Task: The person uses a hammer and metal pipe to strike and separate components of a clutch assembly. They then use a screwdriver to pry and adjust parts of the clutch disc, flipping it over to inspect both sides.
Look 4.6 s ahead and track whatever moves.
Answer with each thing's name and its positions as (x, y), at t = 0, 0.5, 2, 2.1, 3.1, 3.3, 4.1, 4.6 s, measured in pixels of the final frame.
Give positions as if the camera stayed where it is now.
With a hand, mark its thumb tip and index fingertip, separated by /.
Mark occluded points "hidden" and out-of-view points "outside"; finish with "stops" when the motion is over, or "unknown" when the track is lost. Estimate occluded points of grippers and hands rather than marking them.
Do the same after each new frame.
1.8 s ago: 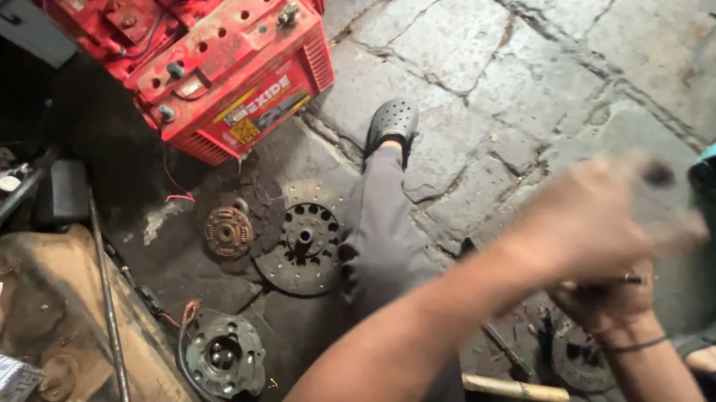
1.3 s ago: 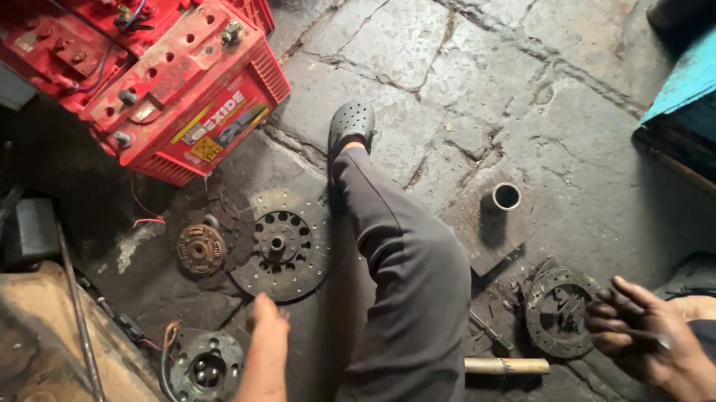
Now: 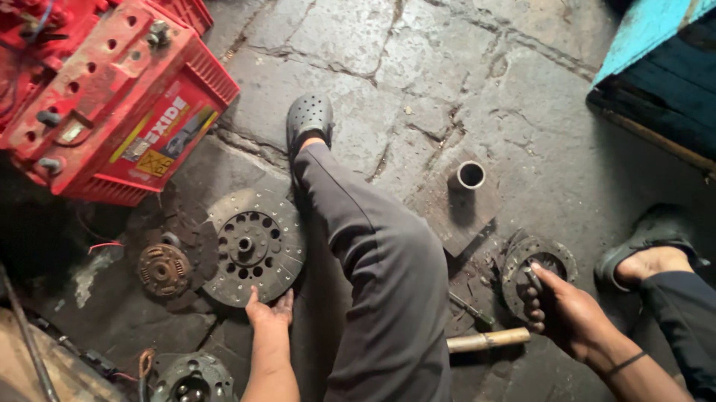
large grey riveted clutch disc: (247, 246) (264, 260) (467, 150) (468, 158) (441, 221) (445, 222) (442, 222) (436, 210)
small steel punch: (533, 278) (535, 275) (478, 203) (480, 210) (521, 221) (518, 204) (483, 194) (476, 194)
left hand: (250, 285)/(264, 281) (218, 285)/(230, 292) (384, 180)/(375, 206) (388, 182)/(382, 204) (385, 244)/(384, 256) (388, 246)/(385, 258) (392, 237)/(377, 251) (387, 200)/(371, 207)
right hand: (534, 267)/(535, 294) (540, 260)/(536, 290) (464, 201)/(474, 208) (463, 204)/(464, 214) (514, 217)/(523, 216) (511, 202)/(512, 200) (478, 197)/(489, 193) (473, 198)/(482, 196)

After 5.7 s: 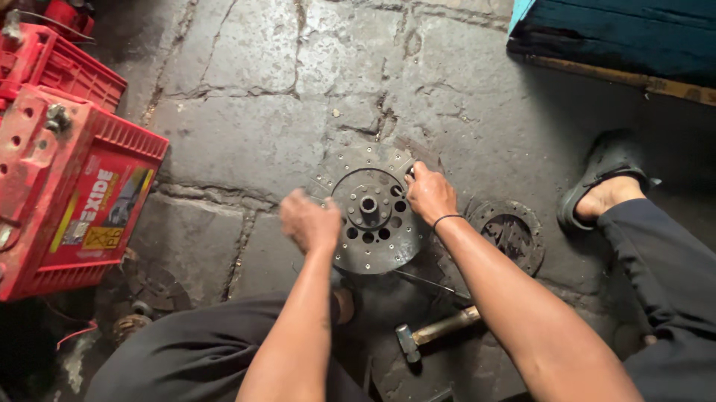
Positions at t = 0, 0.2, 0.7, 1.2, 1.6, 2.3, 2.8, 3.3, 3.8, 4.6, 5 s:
wooden-handled hammer: (441, 328) (441, 328) (441, 328) (441, 328) (453, 323) (453, 328) (471, 264) (464, 188) (443, 187) (460, 209) (469, 248)
small steel punch: (411, 172) (410, 174) (409, 181) (413, 192) (410, 191) (407, 181) (422, 168) (412, 172) stops
left hand: (329, 198)/(299, 195) (400, 188)/(388, 170) (404, 184)/(412, 166) (419, 208)/(403, 192) (404, 206)/(396, 197) (404, 186)/(398, 177) (424, 180)/(421, 170) (407, 192)/(412, 174) stops
right hand: (406, 176)/(416, 175) (406, 180)/(415, 177) (423, 203)/(425, 175) (424, 255)/(434, 236) (449, 338)/(445, 319) (437, 328)/(436, 320) (468, 292)/(488, 269) (452, 192)/(465, 195) (435, 203)/(451, 200) (443, 201)/(463, 211) (454, 228)/(465, 239)

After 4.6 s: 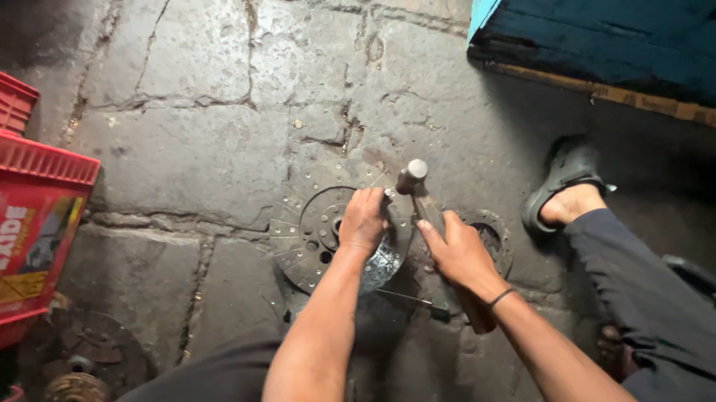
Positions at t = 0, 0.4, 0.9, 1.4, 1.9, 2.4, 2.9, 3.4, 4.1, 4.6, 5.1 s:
wooden-handled hammer: (439, 231) (450, 270) (430, 225) (533, 198) (469, 297) (437, 245) (443, 221) (430, 241) (433, 273) (429, 274) (440, 276)
small steel punch: (387, 197) (386, 195) (385, 201) (384, 194) (380, 192) (387, 194) (387, 194) (387, 195) (387, 197) (377, 195) (372, 186)
left hand: (382, 216)/(380, 194) (382, 211)/(380, 194) (381, 219)/(382, 192) (379, 214)/(381, 189) (383, 196)/(380, 187) (387, 230)/(352, 170) (389, 223)/(332, 176) (390, 224)/(335, 176) (382, 206)/(381, 196) (381, 200)/(374, 199) (374, 182)/(366, 181)
right hand: (419, 223)/(440, 230) (432, 250)/(443, 258) (408, 216)/(430, 222) (471, 210)/(470, 207) (456, 267)/(454, 290) (423, 240)/(439, 248) (421, 204)/(447, 216) (409, 229)/(435, 229) (415, 254)/(431, 267) (410, 252)/(426, 263) (417, 244)/(423, 267)

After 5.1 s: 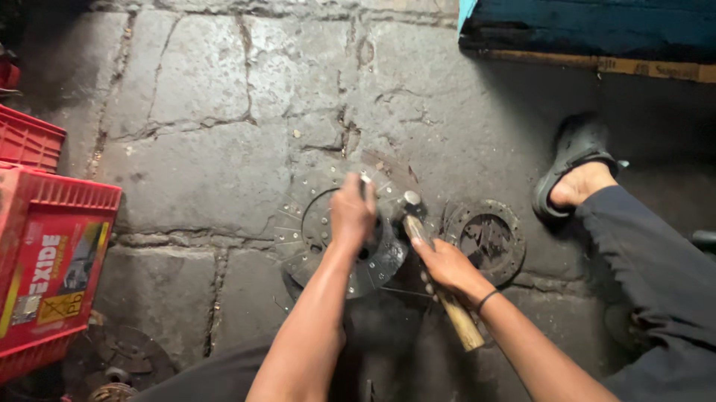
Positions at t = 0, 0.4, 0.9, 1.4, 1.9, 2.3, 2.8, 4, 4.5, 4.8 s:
large grey riveted clutch disc: (341, 229) (342, 226) (338, 225) (338, 225) (338, 225) (338, 225) (338, 225) (333, 207) (330, 227) (339, 237)
wooden-handled hammer: (436, 266) (435, 265) (433, 266) (430, 265) (429, 265) (431, 265) (429, 264) (437, 257) (427, 260) (417, 252)
small steel punch: (364, 183) (325, 185) (349, 193) (358, 183) (358, 182) (360, 180) (381, 190) hidden hidden hidden
left hand: (370, 181)/(363, 181) (335, 181)/(338, 184) (357, 194)/(351, 192) (370, 182)/(365, 175) (370, 180)/(367, 175) (372, 179)/(367, 173) (385, 186)/(379, 179) (302, 178)/(294, 188) (330, 251)/(338, 240) (339, 296)/(346, 270)
right hand: (415, 238)/(424, 260) (414, 239)/(426, 259) (412, 241)/(426, 261) (410, 243)/(427, 260) (410, 243)/(427, 258) (410, 244)/(427, 257) (408, 244)/(426, 255) (433, 224)/(424, 250) (421, 224)/(416, 248) (408, 225)/(404, 237)

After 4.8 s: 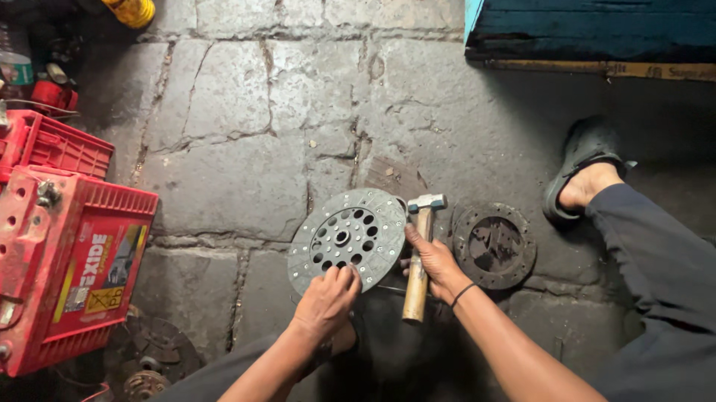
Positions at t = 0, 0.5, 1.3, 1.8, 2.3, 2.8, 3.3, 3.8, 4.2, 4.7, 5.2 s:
large grey riveted clutch disc: (346, 240) (349, 249) (358, 254) (361, 252) (362, 249) (362, 248) (362, 247) (364, 246) (360, 245) (363, 236) (408, 242)
wooden-handled hammer: (420, 256) (423, 266) (421, 288) (421, 287) (421, 285) (421, 285) (426, 289) (439, 319) (413, 343) stops
small steel punch: hidden hidden hidden (290, 235) (284, 239) (283, 241) hidden hidden hidden hidden (236, 179)
left hand: (346, 296)/(352, 271) (325, 250)/(293, 242) (306, 227)/(294, 240) (306, 233)/(302, 236) (302, 235)/(297, 241) (302, 235)/(298, 239) (297, 235)/(290, 240) (297, 232)/(293, 241) (297, 233)/(297, 238) (283, 205)/(309, 218) (263, 177)/(283, 162)
right hand: (410, 229)/(408, 242) (408, 264)/(413, 264) (413, 287)/(417, 284) (413, 281)/(420, 281) (414, 279)/(418, 281) (415, 278)/(418, 280) (420, 288)/(420, 288) (430, 305)/(448, 298) (436, 254)/(434, 257) (441, 215)/(405, 228) (548, 267)/(517, 200)

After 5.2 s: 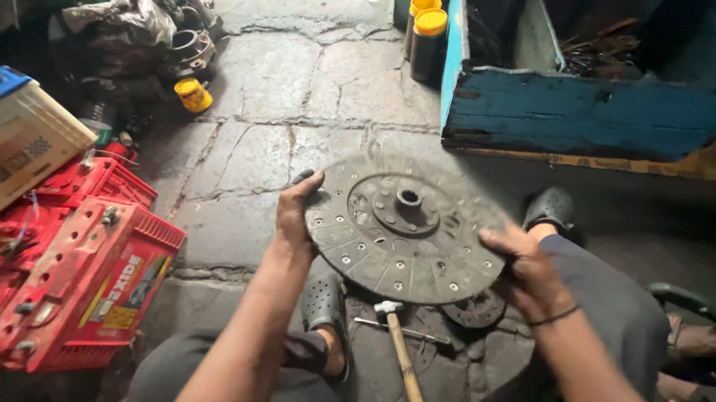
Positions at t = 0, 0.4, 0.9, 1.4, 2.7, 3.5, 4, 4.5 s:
left hand: (317, 176)/(328, 172) (298, 166)/(341, 165) (265, 185)/(322, 188) (277, 199)/(305, 202) (284, 190)/(310, 195) (289, 193)/(315, 196) stops
right hand: (488, 236)/(470, 202) (514, 198)/(487, 168) (528, 204)/(505, 200) (532, 210)/(503, 206) (518, 188)/(508, 188) (522, 186)/(518, 193) (513, 201)/(511, 195) (516, 191)/(507, 189)

